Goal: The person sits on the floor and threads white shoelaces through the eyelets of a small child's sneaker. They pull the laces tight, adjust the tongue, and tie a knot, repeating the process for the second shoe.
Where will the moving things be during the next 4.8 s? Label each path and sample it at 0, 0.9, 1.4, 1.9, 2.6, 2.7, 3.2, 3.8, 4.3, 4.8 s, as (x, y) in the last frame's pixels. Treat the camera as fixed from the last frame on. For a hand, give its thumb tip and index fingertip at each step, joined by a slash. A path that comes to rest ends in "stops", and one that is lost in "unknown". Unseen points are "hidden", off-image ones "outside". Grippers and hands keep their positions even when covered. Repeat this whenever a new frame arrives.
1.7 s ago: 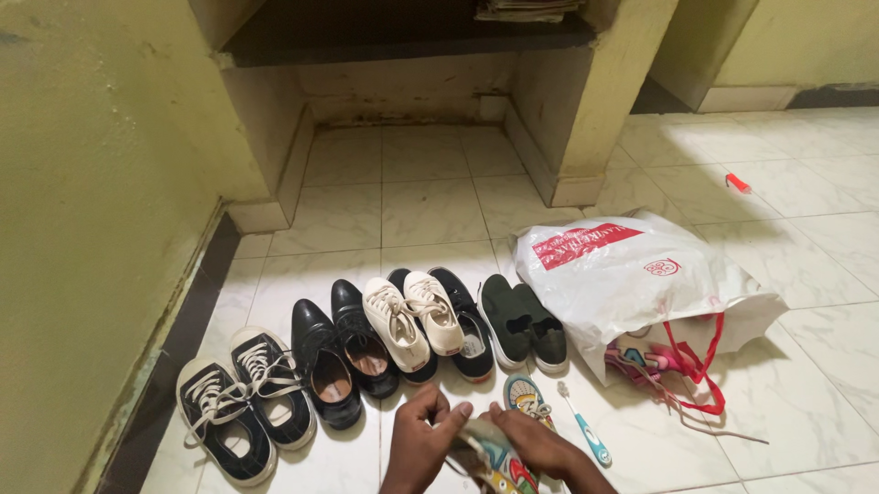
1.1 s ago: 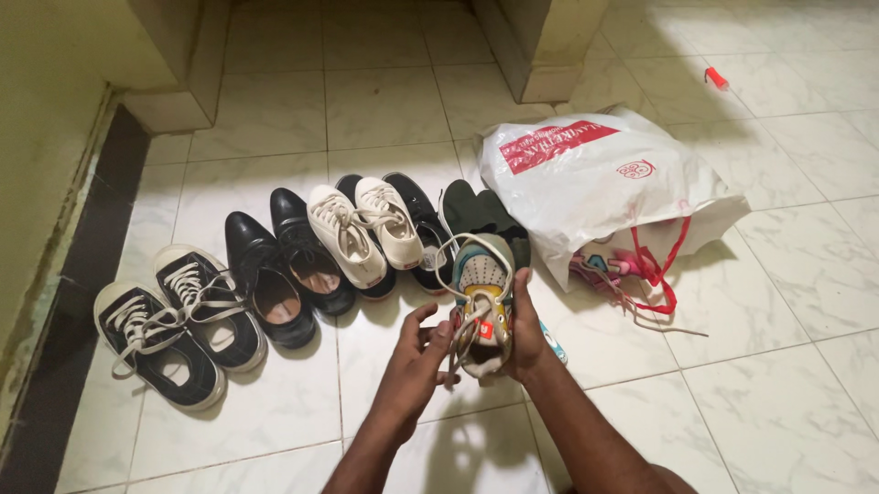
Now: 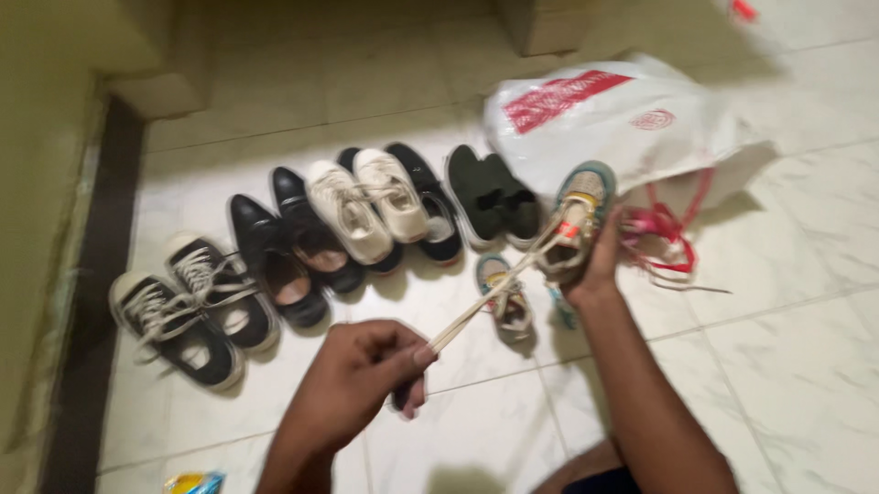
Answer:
small multicolored child's sneaker: (577, 222) (604, 214) (602, 210) (501, 286) (458, 318) (457, 317) (455, 306) (496, 265) (513, 259) (523, 253)
white shoelace: (492, 292) (513, 287) (524, 324) (496, 330) (448, 322) (447, 320) (446, 320) (482, 304) (506, 323) (499, 310)
left hand: (429, 350)/(434, 362) (437, 350)/(439, 367) (426, 449)/(425, 444) (449, 335)/(446, 316) (436, 329)/(424, 318) (434, 328)/(422, 313) (433, 318)/(409, 307) (473, 338)/(458, 326) (487, 391)/(476, 392) (478, 353)/(484, 365)
right hand: (626, 210)/(568, 213) (658, 203)/(595, 199) (663, 196)/(609, 186) (540, 233)/(467, 262) (491, 269)/(437, 294) (490, 268)/(439, 293) (494, 260)/(439, 285) (544, 229)/(474, 255) (570, 226)/(496, 244) (571, 221)/(497, 255)

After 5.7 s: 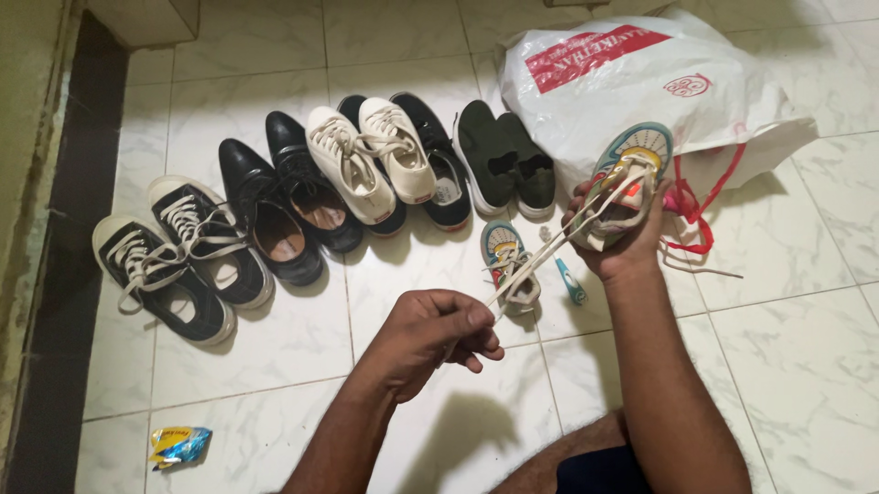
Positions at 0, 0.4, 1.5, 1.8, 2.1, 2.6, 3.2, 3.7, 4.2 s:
small multicolored child's sneaker: (621, 188) (622, 189) (408, 270) (417, 282) (410, 300) (399, 310) stops
white shoelace: (544, 255) (540, 258) (425, 280) (449, 283) (458, 279) (473, 273) (472, 266) (454, 294) (417, 341)
left hand: (479, 310)/(485, 321) (451, 339)/(460, 341) (381, 255)/(393, 245) (388, 260)/(401, 255) (384, 276)/(364, 267) (461, 280)/(470, 283) (454, 279)/(475, 273) (432, 284)/(453, 269) (399, 320)/(376, 362)
right hand: (677, 183)/(599, 178) (657, 180)/(594, 184) (424, 323)/(435, 314) (466, 276)/(463, 298) (491, 273)/(497, 299) (507, 274)/(492, 265) (521, 274)/(508, 247) (509, 315)/(502, 298) (471, 283)/(459, 283)

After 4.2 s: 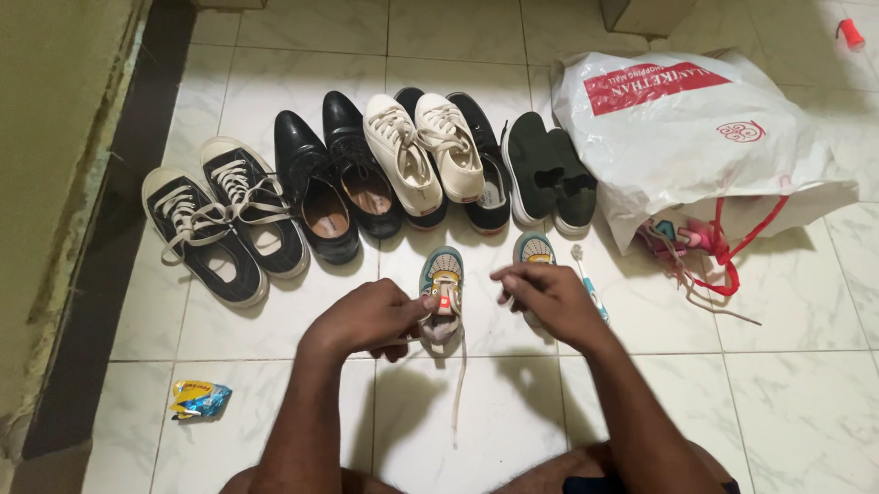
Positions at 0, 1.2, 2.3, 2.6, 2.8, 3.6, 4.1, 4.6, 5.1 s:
small multicolored child's sneaker: (441, 294) (446, 280) (447, 283) (446, 283) (448, 284) (440, 306) (424, 326) (437, 345) (441, 365)
white shoelace: (450, 329) (455, 317) (449, 313) (447, 316) (439, 324) (459, 347) (455, 344) (472, 390) (480, 377)
left hand: (437, 306)/(407, 344) (445, 305)/(438, 285) (437, 300)/(430, 297) (437, 300)/(432, 296) (444, 299)/(428, 289) (453, 353)/(459, 347) (416, 331)/(395, 272) (436, 354)/(399, 306) (438, 357)/(421, 332)
right hand: (509, 282)/(496, 280) (459, 266)/(465, 265) (439, 331)/(439, 334) (438, 337)/(442, 341) (431, 339)/(443, 353) (447, 360)/(469, 339) (456, 378)/(448, 391) (529, 398)/(523, 407) (543, 365)/(509, 351)

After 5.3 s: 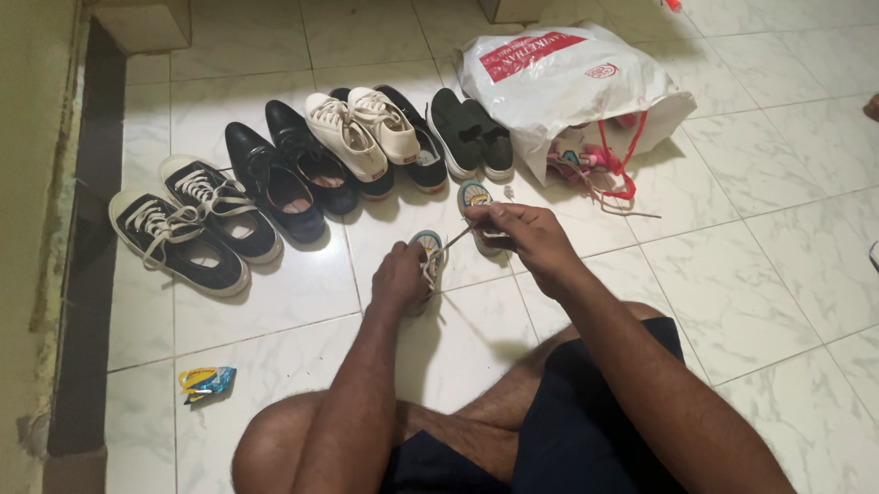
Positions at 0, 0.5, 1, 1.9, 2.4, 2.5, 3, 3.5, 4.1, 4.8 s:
white shoelace: (456, 239) (455, 241) (450, 232) (442, 206) (439, 199) (439, 198) (439, 201) (444, 251) (430, 264) (428, 265)
left hand: (422, 275)/(419, 258) (419, 227)/(427, 227) (419, 201)/(415, 169) (433, 175)/(434, 164) (442, 170)/(442, 159) (443, 171)/(443, 157) (437, 174)/(445, 156) (356, 204)/(344, 183) (426, 279)/(414, 259) (423, 279)/(415, 265)
right hand: (495, 208)/(472, 214) (490, 210)/(471, 215) (472, 219)/(459, 211) (447, 176)/(441, 162) (455, 169)/(451, 155) (456, 170)/(452, 154) (453, 175)/(449, 161) (484, 215)/(476, 221) (433, 257)/(435, 252) (438, 255)/(442, 253)

